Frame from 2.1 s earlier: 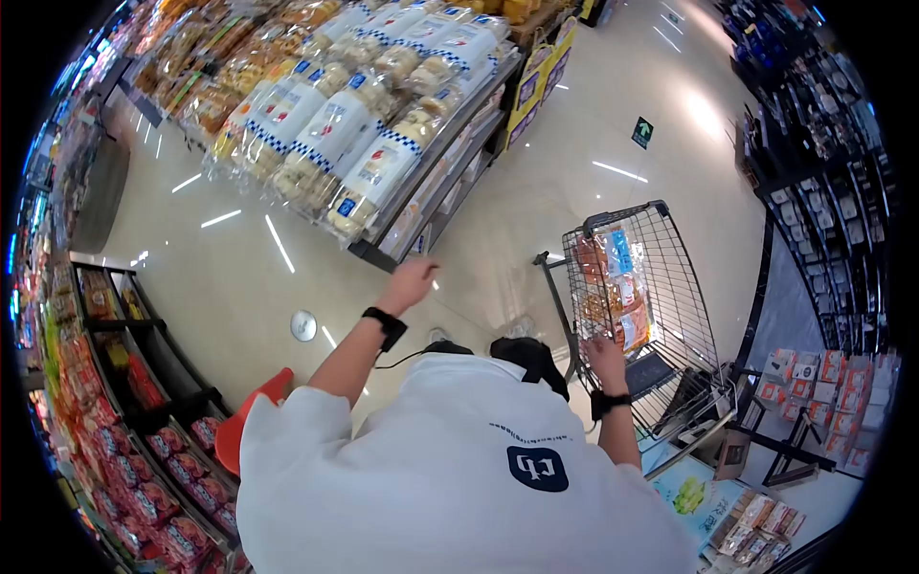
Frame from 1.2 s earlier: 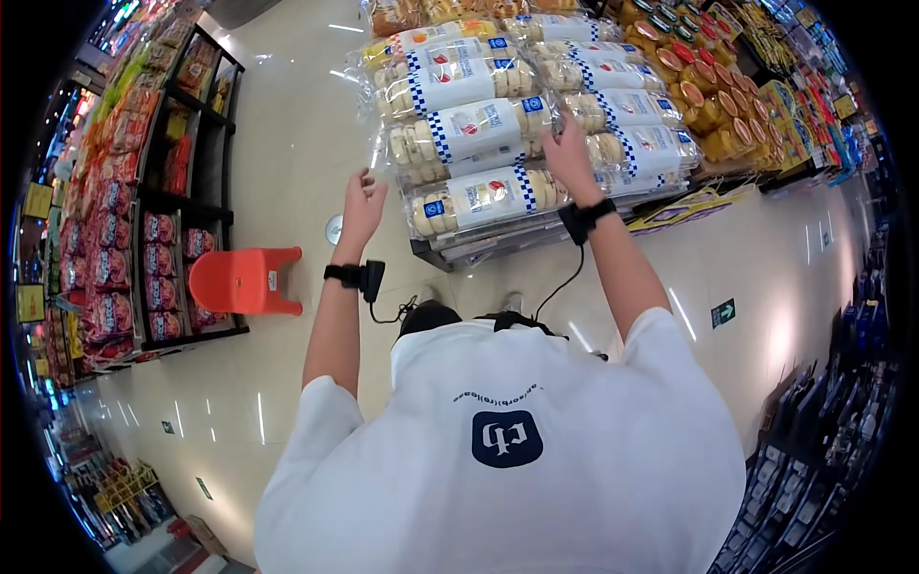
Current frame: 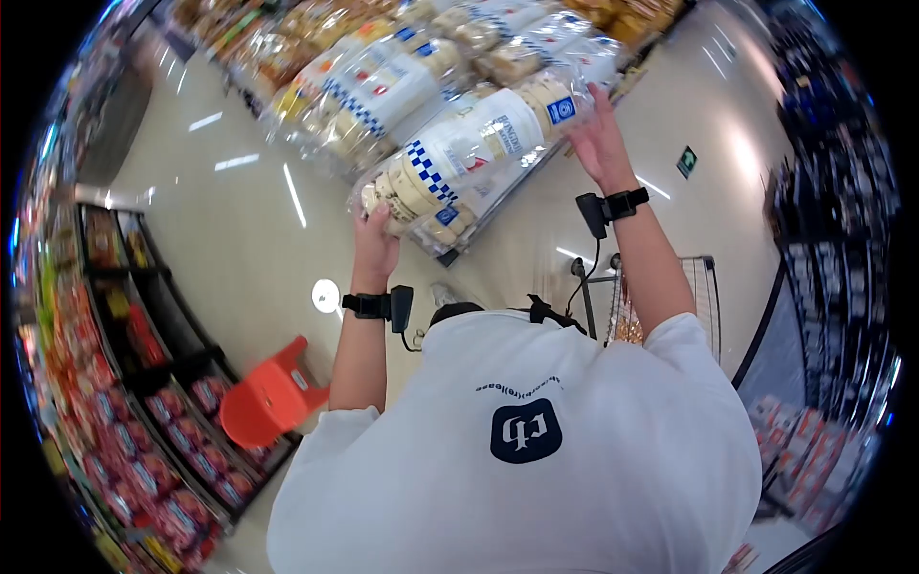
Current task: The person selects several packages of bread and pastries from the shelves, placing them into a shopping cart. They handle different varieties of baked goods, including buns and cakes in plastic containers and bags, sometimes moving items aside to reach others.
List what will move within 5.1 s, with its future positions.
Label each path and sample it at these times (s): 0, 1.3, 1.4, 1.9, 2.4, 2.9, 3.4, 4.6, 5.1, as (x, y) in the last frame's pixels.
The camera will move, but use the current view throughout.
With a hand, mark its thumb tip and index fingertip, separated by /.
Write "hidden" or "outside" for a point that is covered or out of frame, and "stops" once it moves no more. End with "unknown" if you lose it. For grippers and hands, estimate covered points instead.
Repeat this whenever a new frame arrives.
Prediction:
blue-checkered pastry pack: (471, 148) (680, 377) (666, 377) (638, 367) stops
wire shopping cart: (668, 309) (668, 309) (668, 309) (668, 309) (668, 309) (674, 364) (654, 347) (625, 362) (625, 362)
left hand: (381, 203)/(375, 180) (686, 394)/(692, 379) (672, 391)/(679, 378) (642, 381)/(643, 365) (679, 321)/(675, 317) (434, 376)/(425, 375) (398, 367)/(396, 371) (394, 190)/(377, 194) (391, 180)/(383, 195)
right hand: (604, 91)/(576, 81) (697, 390)/(695, 389) (680, 388)/(678, 387) (652, 380)/(650, 382) (660, 400)/(657, 397) (629, 395)/(632, 395) (612, 384)/(623, 379) (484, 96)/(490, 78) (475, 94)/(493, 85)

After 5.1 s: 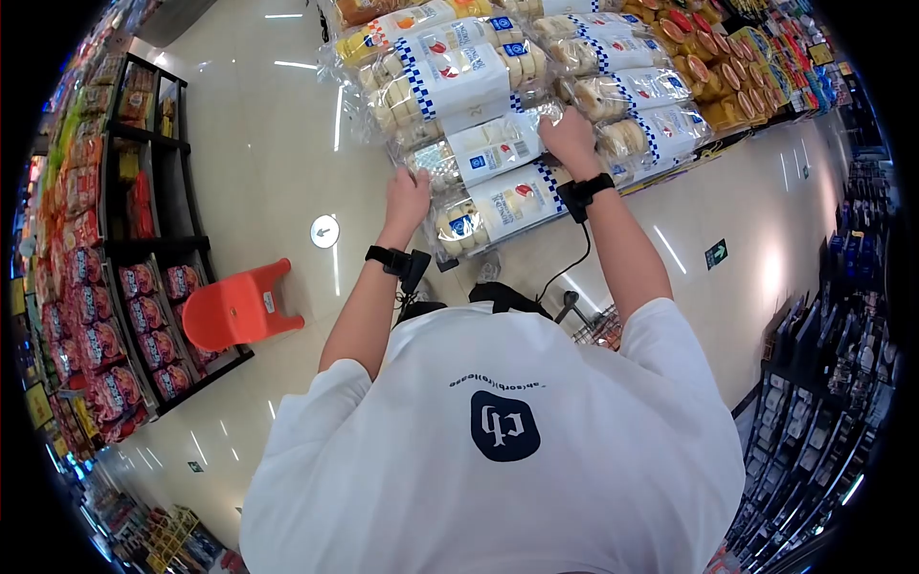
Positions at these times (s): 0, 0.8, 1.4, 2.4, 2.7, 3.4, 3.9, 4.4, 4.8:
blue-checkered pastry pack: (488, 148) (474, 169) (546, 294) (627, 474) (627, 485) (575, 411) (574, 413) (580, 420) (580, 420)
wire shopping cart: (600, 327) (600, 327) (600, 327) (600, 327) (600, 327) (600, 327) (600, 327) (600, 327) (599, 444)
left hand: (424, 170)/(411, 180) (402, 193)/(378, 165) (419, 248)/(457, 183) (692, 452)/(688, 446) (612, 488)/(626, 475) (568, 412)/(570, 407) (562, 401)/(577, 398) (610, 395)/(612, 389) (437, 305)/(432, 296)
right hand: (545, 119)/(567, 117) (559, 164)/(600, 149) (639, 381)/(653, 320) (592, 503)/(605, 485) (605, 499)/(609, 492) (567, 403)/(558, 408) (557, 409)/(554, 414) (550, 423)/(558, 419) (544, 408)/(552, 401)

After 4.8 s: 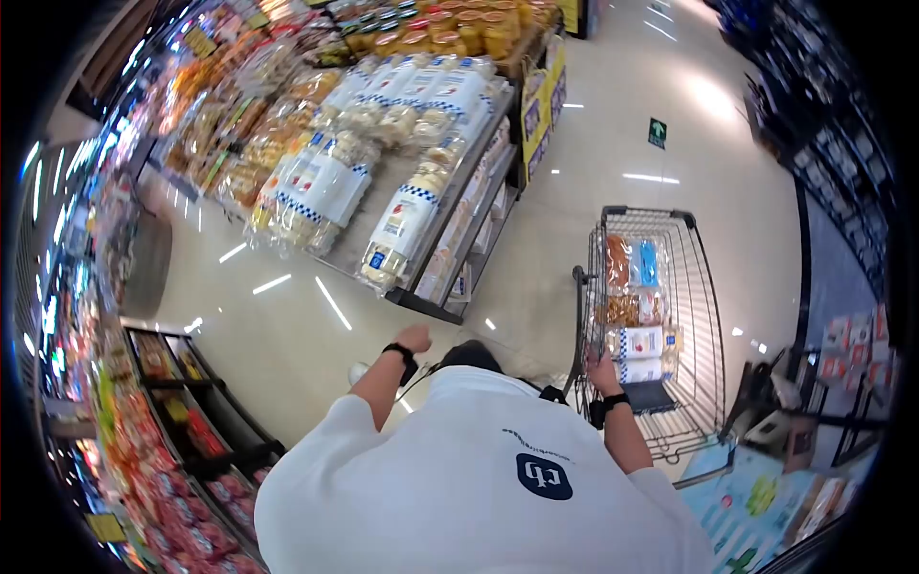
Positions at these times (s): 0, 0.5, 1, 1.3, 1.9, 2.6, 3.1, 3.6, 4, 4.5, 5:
blue-checkered pastry pack: (424, 90) (424, 90) (424, 90) (424, 90) (418, 99) (399, 93) (377, 101) (455, 113) (562, 190) (680, 301) (672, 301)
wire shopping cart: (649, 330) (649, 311) (656, 344) stops
left hand: (429, 339)/(424, 337) (392, 399)/(388, 398) (329, 279)/(333, 280) (342, 250)/(341, 251) (395, 121)/(392, 136) (368, 121)/(351, 136) (342, 146)/(328, 149) (398, 184)/(390, 166) (550, 243)/(553, 192) (669, 328)/(673, 292) (666, 307)/(668, 295)
right hand: (592, 355)/(596, 344) (598, 331)/(618, 326) (472, 179)/(471, 172) (427, 102)/(423, 99) (436, 61)/(451, 56) (424, 44)/(426, 51) (425, 34)/(418, 40) (443, 119)/(457, 107) (546, 215)/(584, 185) (670, 321)/(694, 311) (672, 300)/(671, 304)

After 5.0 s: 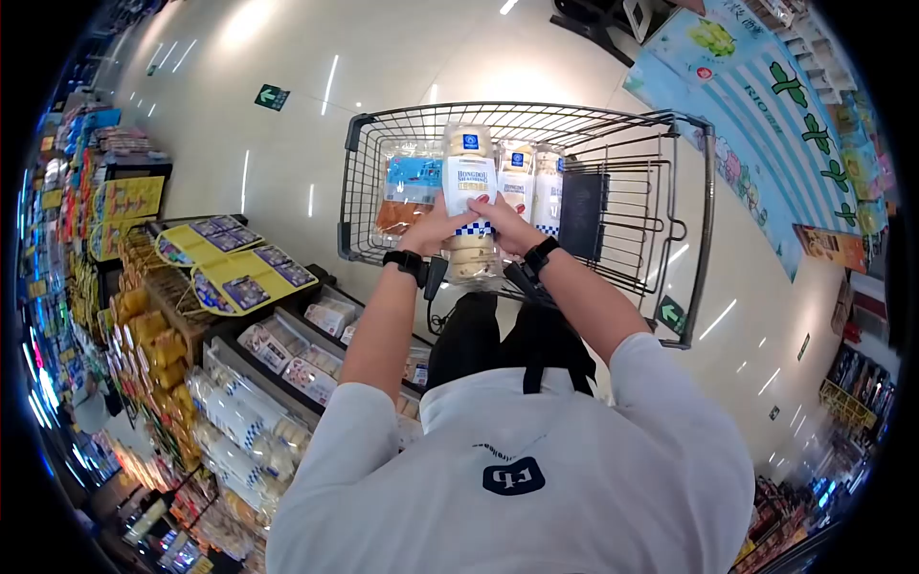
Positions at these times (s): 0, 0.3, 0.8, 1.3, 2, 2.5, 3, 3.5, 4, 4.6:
blue-checkered pastry pack: (239, 468) (239, 468) (239, 468) (239, 468) (239, 468) (239, 468) (234, 467) (241, 462) (248, 449) (232, 513)
wire shopping cart: (524, 201) (524, 201) (524, 201) (495, 199) (441, 196) (507, 173) stops
left hand: (478, 215)/(460, 193) (474, 209)/(466, 183) (469, 215)/(467, 194) (384, 293)/(379, 284) (432, 481)/(428, 474) (332, 521)/(328, 514) (261, 499)/(269, 506) (258, 503)/(276, 517) (272, 499)/(296, 489) (280, 540)/(279, 535)
right hand: (469, 202)/(473, 190) (468, 199)/(474, 190) (473, 212)/(480, 195) (489, 301)/(469, 272) (470, 264)/(471, 243) (273, 390)/(263, 386) (195, 452)/(190, 442) (202, 444)/(196, 429) (206, 446)/(205, 430) (190, 507)/(190, 497)

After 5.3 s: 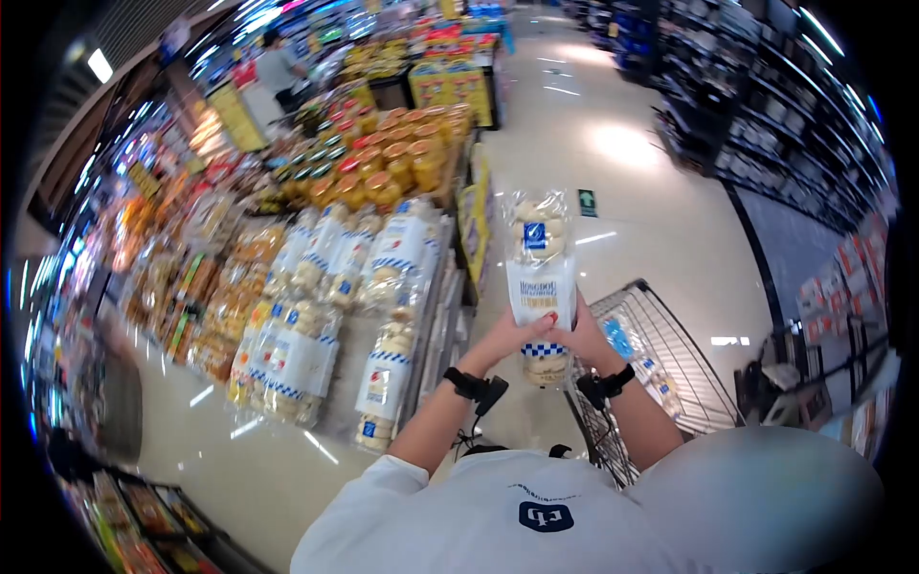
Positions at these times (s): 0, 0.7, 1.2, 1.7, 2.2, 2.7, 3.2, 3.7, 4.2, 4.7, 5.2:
blue-checkered pastry pack: (541, 291) (695, 370) (644, 353) (616, 356) stops
wire shopping cart: (653, 380) (653, 380) (653, 380) (653, 380) (653, 380) (661, 405) (644, 390) (634, 395) (613, 342) stops
left hand: (549, 320)/(543, 291) (693, 385)/(688, 365) (641, 360)/(640, 345) (613, 355)/(610, 349) (608, 336)/(603, 334) (536, 408)/(532, 407) (463, 553)/(464, 558) (426, 540)/(432, 545) (419, 481)/(421, 483) (374, 370)/(375, 368) (324, 270)/(313, 268)
right hand: (544, 332)/(555, 278) (681, 389)/(703, 373) (635, 355)/(645, 354) (615, 355)/(623, 360) (621, 377)/(624, 379) (604, 435)/(603, 411) (601, 425)/(598, 409) (593, 428)/(604, 406) (552, 349)/(548, 345) (473, 251)/(468, 245) (382, 211)/(374, 194)

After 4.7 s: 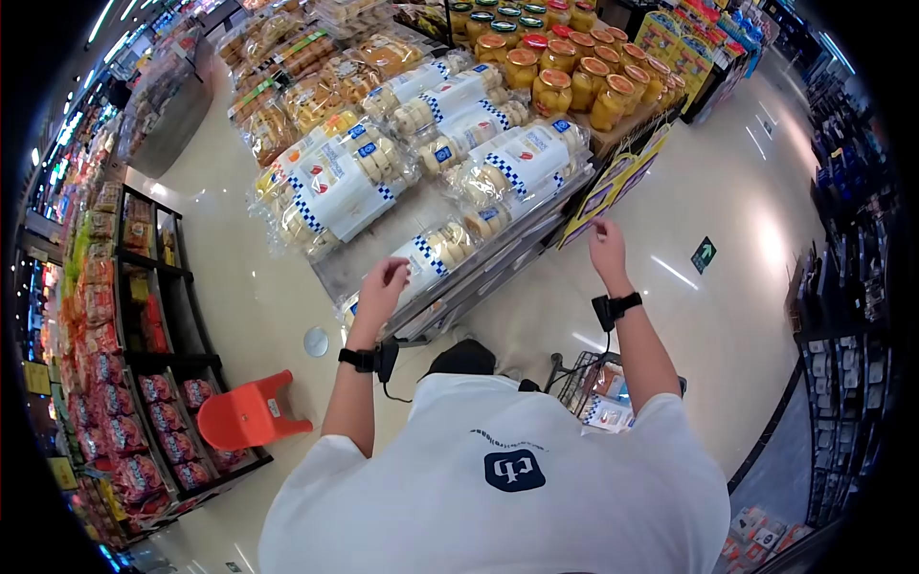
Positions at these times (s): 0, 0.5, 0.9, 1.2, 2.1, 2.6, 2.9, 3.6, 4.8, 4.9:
blue-checkered pastry pack: (448, 99) (448, 99) (448, 97) (447, 104) (438, 66) (496, 74) (626, 174) (661, 443) (616, 383) (622, 384)
left hand: (404, 269)/(407, 265) (430, 131)/(421, 120) (428, 116)/(411, 102) (423, 120)/(407, 100) (419, 95)/(405, 59) (448, 126)/(422, 85) (544, 219)/(528, 163) (628, 443)/(638, 417) (593, 386)/(610, 365) (593, 386)/(611, 363)
right hand: (592, 231)/(593, 221) (539, 117)/(543, 93) (483, 83)/(472, 58) (485, 88)/(469, 64) (490, 41)/(473, 22) (495, 72)/(497, 60) (631, 170)/(643, 156) (683, 461)/(686, 453) (630, 385)/(640, 402) (644, 388)/(662, 402)

